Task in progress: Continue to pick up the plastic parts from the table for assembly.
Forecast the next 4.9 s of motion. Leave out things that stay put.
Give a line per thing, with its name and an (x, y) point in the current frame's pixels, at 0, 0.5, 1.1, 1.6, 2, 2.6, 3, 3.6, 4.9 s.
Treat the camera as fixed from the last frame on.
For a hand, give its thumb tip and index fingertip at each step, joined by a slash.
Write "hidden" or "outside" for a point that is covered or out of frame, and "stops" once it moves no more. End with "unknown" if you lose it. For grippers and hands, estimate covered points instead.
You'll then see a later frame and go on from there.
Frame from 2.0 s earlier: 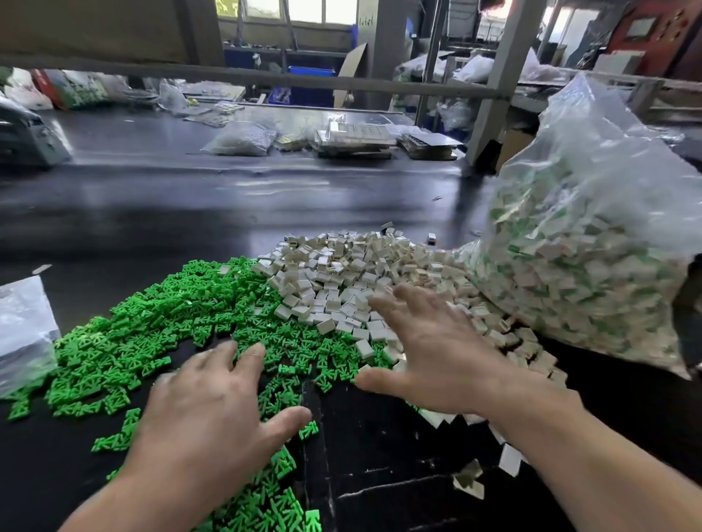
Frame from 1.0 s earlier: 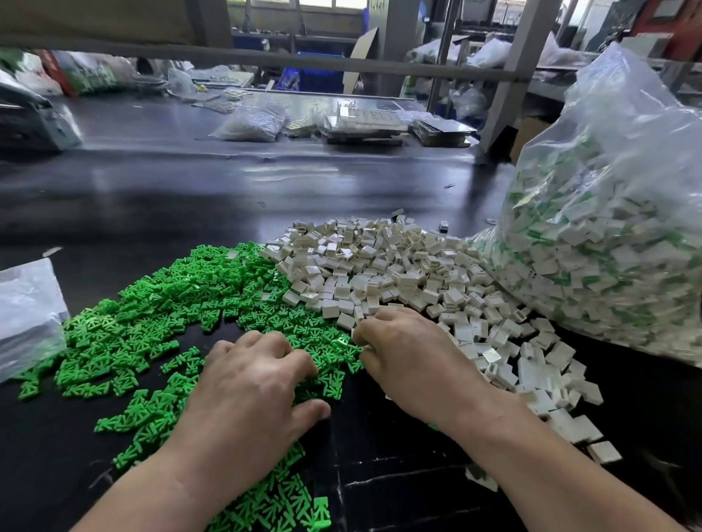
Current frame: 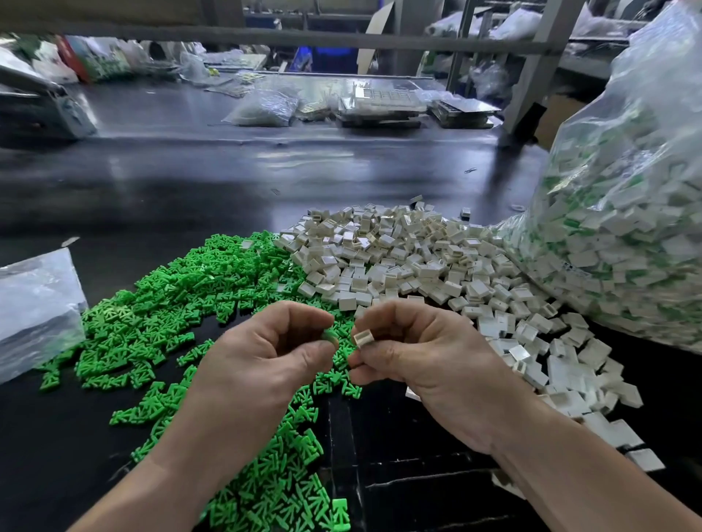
small white plastic housing: (363, 338) (362, 344) (349, 344) (354, 339) (353, 339) (353, 347) (348, 351) hidden hidden
small green plastic clip: (329, 336) (348, 341) (345, 339) (344, 338) (343, 338) (345, 347) hidden hidden hidden
left hand: (335, 354)/(337, 322) (345, 347)/(355, 336) (326, 336)/(326, 338) (328, 335)/(331, 337) (325, 336)/(331, 343) (346, 334)/(373, 319) (352, 342)/(372, 331) (363, 353)/(370, 339) (341, 394)/(325, 381)
right hand: (359, 355)/(352, 336) (356, 353)/(343, 344) (350, 343)/(345, 361) (358, 339)/(346, 356) (358, 338)/(345, 353) (359, 340)/(347, 367) (350, 342)/(327, 357) (347, 344)/(330, 374) (389, 345)/(406, 349)

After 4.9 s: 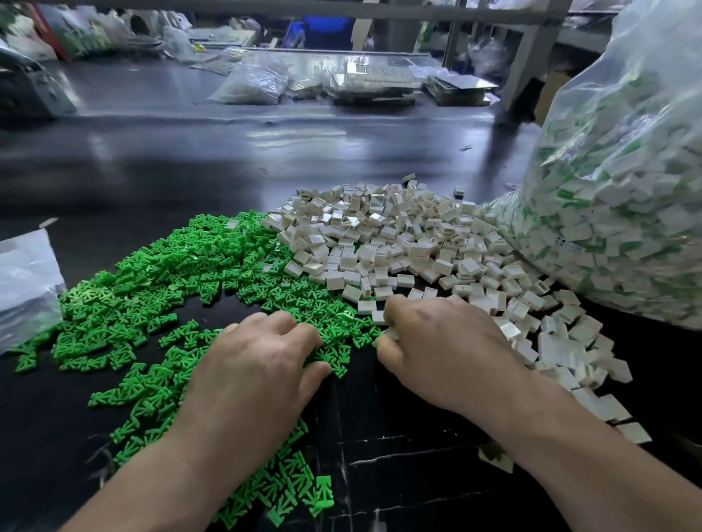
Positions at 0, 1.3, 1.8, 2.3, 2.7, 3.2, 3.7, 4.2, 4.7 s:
left hand: (327, 373)/(311, 360) (310, 316)/(319, 314) (320, 316)/(323, 319) (325, 325)/(329, 326) (337, 337)/(344, 344) (353, 334)/(333, 326) (323, 330)/(322, 346) (337, 313)/(332, 339) (263, 279)/(356, 355)
right hand: (377, 324)/(394, 327) (331, 331)/(323, 339) (350, 314)/(352, 330) (344, 320)/(341, 335) (346, 322)/(353, 354) (339, 306)/(329, 340) (333, 322)/(331, 358) (333, 307)/(322, 345) (267, 379)/(258, 412)

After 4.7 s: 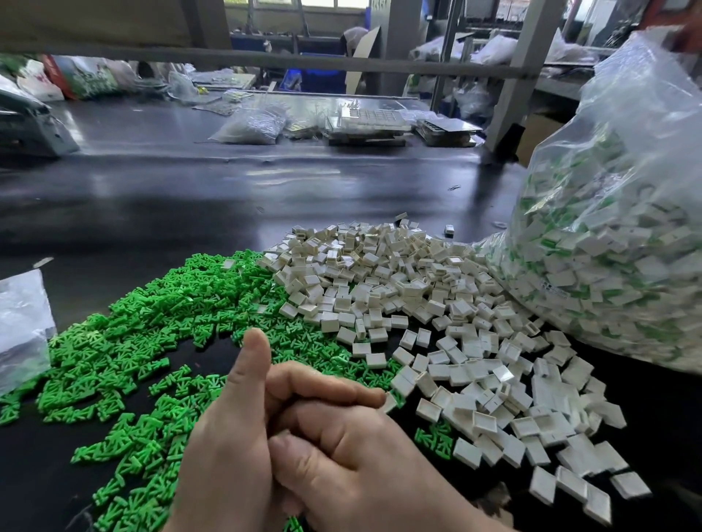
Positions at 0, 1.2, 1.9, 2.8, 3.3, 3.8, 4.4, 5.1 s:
small white plastic housing: hidden (443, 363) hidden (397, 398) (391, 409) (385, 419) (406, 409) (436, 395)
small white plastic housing: hidden (424, 338) hidden (384, 385) hidden hidden hidden (409, 350)
small green plastic clip: hidden (411, 335) hidden (372, 385) hidden hidden hidden (402, 345)
small white plastic housing: hidden hidden hidden (357, 364) (340, 370) (336, 378) (373, 362) (423, 340)
small green plastic clip: hidden hidden hidden (326, 365) (326, 372) (326, 379) (368, 361) (423, 336)
left hand: (261, 336)/(352, 407) (313, 376)/(299, 368) (322, 422)/(314, 417) (321, 376)/(323, 360) (313, 378)/(326, 365) (326, 352)/(356, 358) (339, 389)/(351, 369) (286, 352)/(296, 350)
right hand: (262, 436)/(253, 475) (431, 330)/(415, 312) (369, 384)/(376, 380) (355, 359)/(346, 369) (342, 376)/(332, 383) (340, 373)/(327, 397) (336, 376)/(312, 393) (418, 329)/(404, 332)

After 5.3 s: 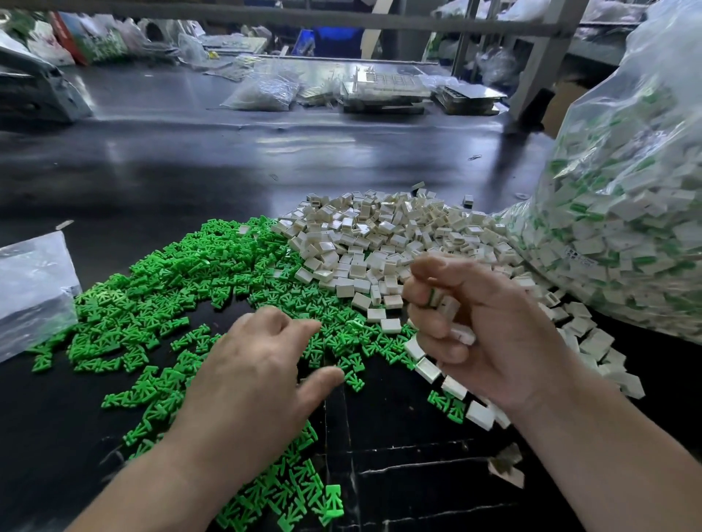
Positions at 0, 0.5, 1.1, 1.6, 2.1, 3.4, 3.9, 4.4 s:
small white plastic housing: (462, 335) hidden hidden (427, 377) (412, 382) hidden hidden hidden
small white plastic housing: (448, 307) hidden hidden (407, 358) hidden hidden hidden hidden
small green plastic clip: (434, 298) hidden hidden (390, 351) hidden hidden hidden hidden
small white plastic housing: (391, 326) (391, 326) (391, 319) (365, 322) (362, 322) (354, 360) hidden hidden
left hand: (349, 366)/(326, 312) (348, 390)/(339, 382) (351, 361)/(336, 365) (339, 340)/(332, 313) (322, 325)/(325, 319) (348, 358)/(347, 369) (285, 279)/(378, 345) (282, 297)/(341, 358)
right hand: (414, 278)/(413, 276) (387, 315)/(388, 319) (387, 320)/(404, 330) (366, 321)/(350, 323) (357, 336)/(340, 327) (344, 369)/(354, 388) (276, 413)/(273, 435) (278, 405)/(289, 446)

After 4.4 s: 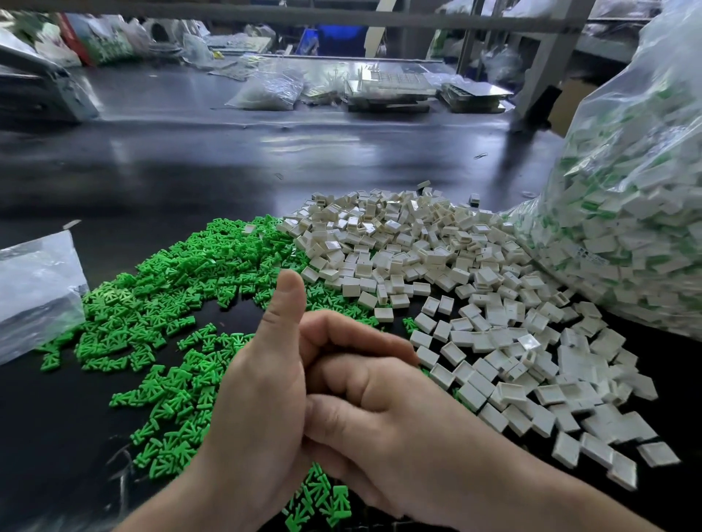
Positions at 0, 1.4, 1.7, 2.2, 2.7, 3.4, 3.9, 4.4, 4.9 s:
small white plastic housing: hidden hidden hidden hidden (468, 358) (429, 384) (417, 385) hidden hidden
small white plastic housing: hidden hidden hidden hidden (450, 332) (411, 358) hidden hidden hidden
small green plastic clip: hidden hidden hidden hidden (449, 340) (408, 365) (400, 365) (394, 373) (410, 383)
small white plastic housing: hidden hidden hidden hidden (405, 301) (368, 323) (361, 321) (357, 327) (359, 335)
small green plastic clip: hidden hidden hidden hidden hidden (317, 318) (332, 322) (350, 326) (351, 336)
left hand: (290, 296)/(349, 358) (368, 403)/(352, 382) (375, 406)/(364, 377) (353, 380)/(365, 371) (366, 383)/(367, 389) (312, 317)/(333, 297) (337, 323)/(330, 309) (344, 320)/(344, 323) (355, 332)/(380, 316)
right hand: (286, 406)/(298, 448) (409, 327)/(404, 310) (386, 341)/(400, 336) (416, 323)/(403, 311) (409, 311)/(388, 301) (369, 322)/(369, 339) (363, 319)/(362, 340) (362, 323)/(357, 347) (366, 330)/(347, 351)

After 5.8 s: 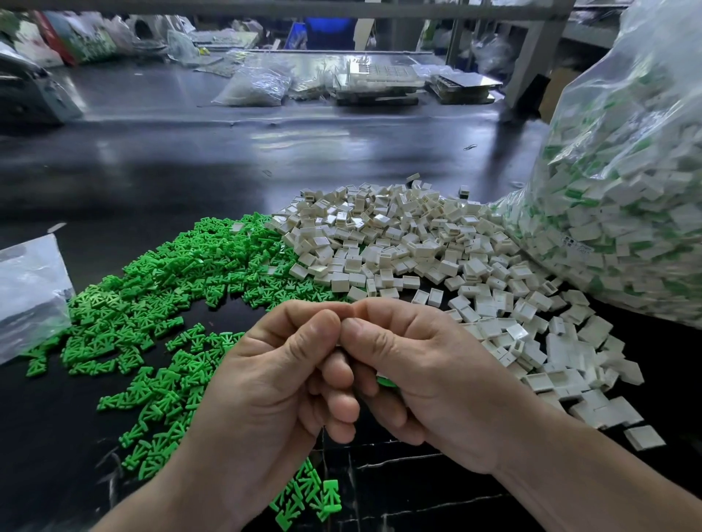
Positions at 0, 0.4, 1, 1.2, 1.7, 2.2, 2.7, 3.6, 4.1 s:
small white plastic housing: (400, 349) (400, 349) (400, 349) (400, 349) (393, 350) (377, 313) (368, 313) (342, 325) (341, 329)
small green plastic clip: hidden hidden hidden hidden hidden hidden (318, 306) (335, 325) hidden
left hand: (346, 333)/(354, 316) (323, 315)/(348, 309) (354, 388)/(336, 364) (346, 390)/(335, 385) (347, 371)/(352, 347) (329, 327)/(329, 310) (316, 322)/(319, 313) (324, 328)/(334, 338) (335, 320)/(332, 341)
right hand: (340, 324)/(326, 353) (351, 316)/(355, 356) (381, 321)/(383, 320) (397, 320)/(391, 312) (388, 339)/(407, 353) (375, 329)/(367, 310) (362, 333)/(358, 321) (345, 330)/(339, 353) (340, 338)/(343, 364)

